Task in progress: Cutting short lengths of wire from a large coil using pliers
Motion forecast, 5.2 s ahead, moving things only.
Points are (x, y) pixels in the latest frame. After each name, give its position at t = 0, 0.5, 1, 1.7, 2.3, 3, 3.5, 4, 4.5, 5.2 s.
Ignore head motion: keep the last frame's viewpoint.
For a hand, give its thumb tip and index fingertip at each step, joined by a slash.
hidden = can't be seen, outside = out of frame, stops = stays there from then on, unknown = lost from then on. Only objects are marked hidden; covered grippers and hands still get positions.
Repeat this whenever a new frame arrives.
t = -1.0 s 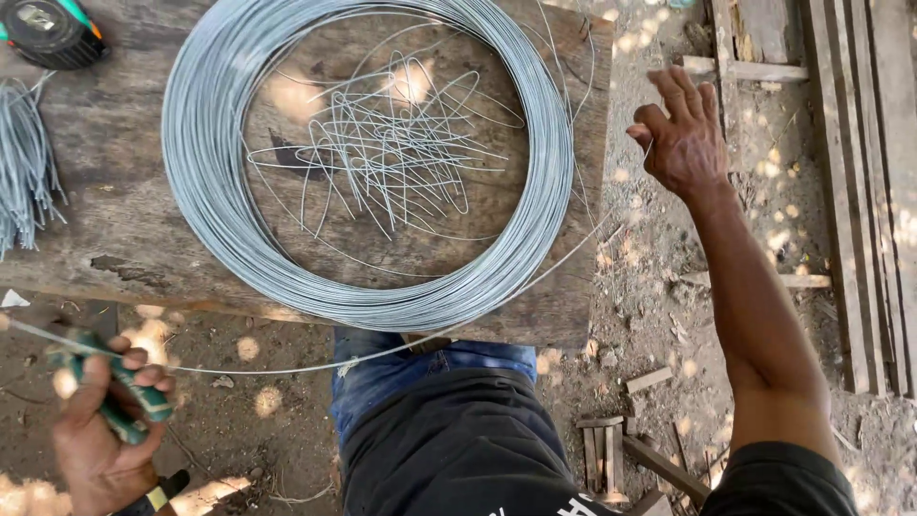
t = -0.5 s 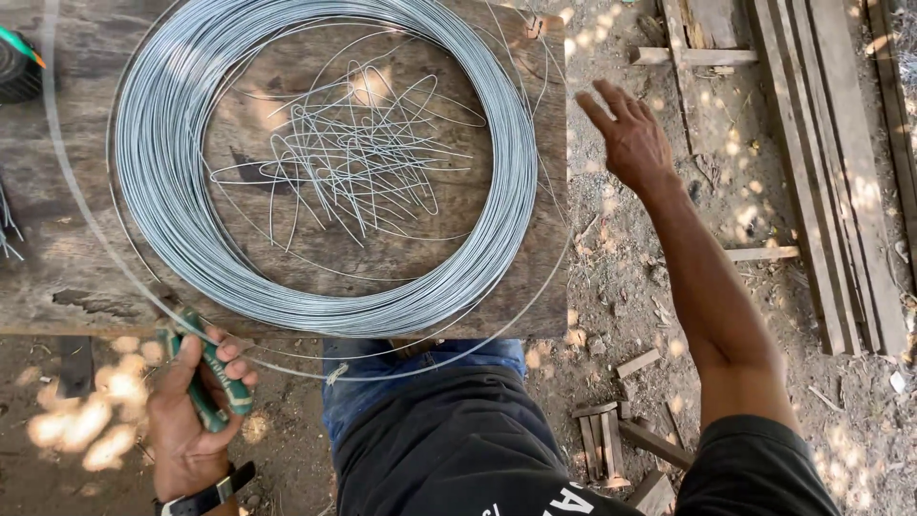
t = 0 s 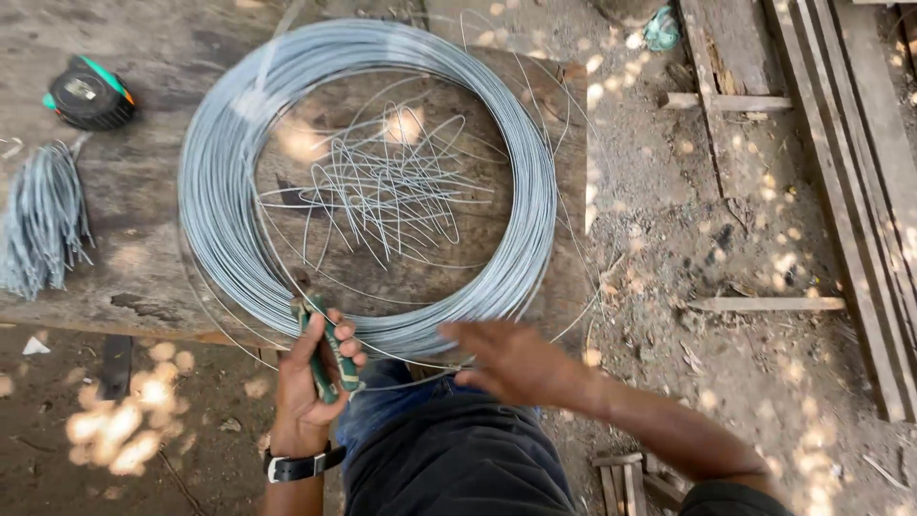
green-handled pliers: (324, 344) (217, 340) (201, 347) (356, 303) (347, 305) (260, 280) stops
loose strand of coil wire: (408, 384) (379, 392) (379, 385) (429, 332) (431, 304) (447, 317) (422, 327) (434, 326) (430, 317) (474, 226)
left hand: (315, 318)/(333, 317) (211, 328)/(231, 317) (202, 332)/(214, 328) (351, 282)/(364, 286) (350, 284)/(371, 286) (347, 289)/(354, 280) (372, 286)/(392, 285) (372, 292)/(388, 298) (400, 318)/(394, 344) (296, 272)/(263, 249)
right hand: (459, 372)/(441, 322) (502, 368)/(470, 366) (632, 216)/(587, 200) (599, 260)/(599, 228) (457, 318)/(440, 311) (483, 335)/(466, 327) (464, 347)/(449, 336) (484, 324)/(488, 317) (449, 304)/(483, 261) (488, 241)/(486, 230)

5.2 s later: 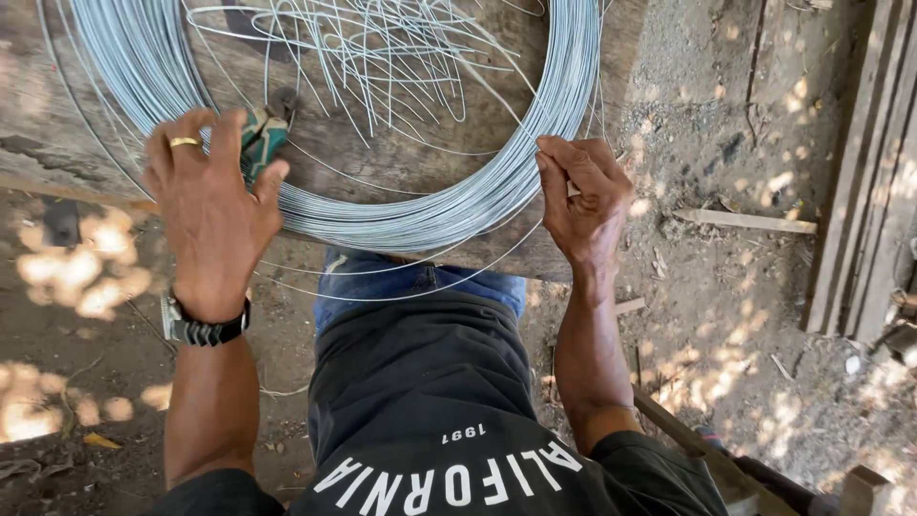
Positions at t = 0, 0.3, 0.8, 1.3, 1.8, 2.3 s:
green-handled pliers: (262, 138) (271, 144) (418, 192) (448, 182) (440, 187) (438, 176)
loose strand of coil wire: (527, 132) (523, 138) (501, 139) (496, 144) (490, 148) (493, 153)
left hand: (286, 162)/(240, 122) (279, 172)/(238, 139) (421, 232)/(427, 219) (442, 215)/(448, 170) (437, 222)/(440, 171) (438, 200)/(441, 165)
right hand: (541, 155)/(543, 140) (534, 150)/(535, 135) (511, 149)/(507, 139) (500, 152)/(496, 144) (497, 152)/(493, 144) (507, 141)/(497, 137)

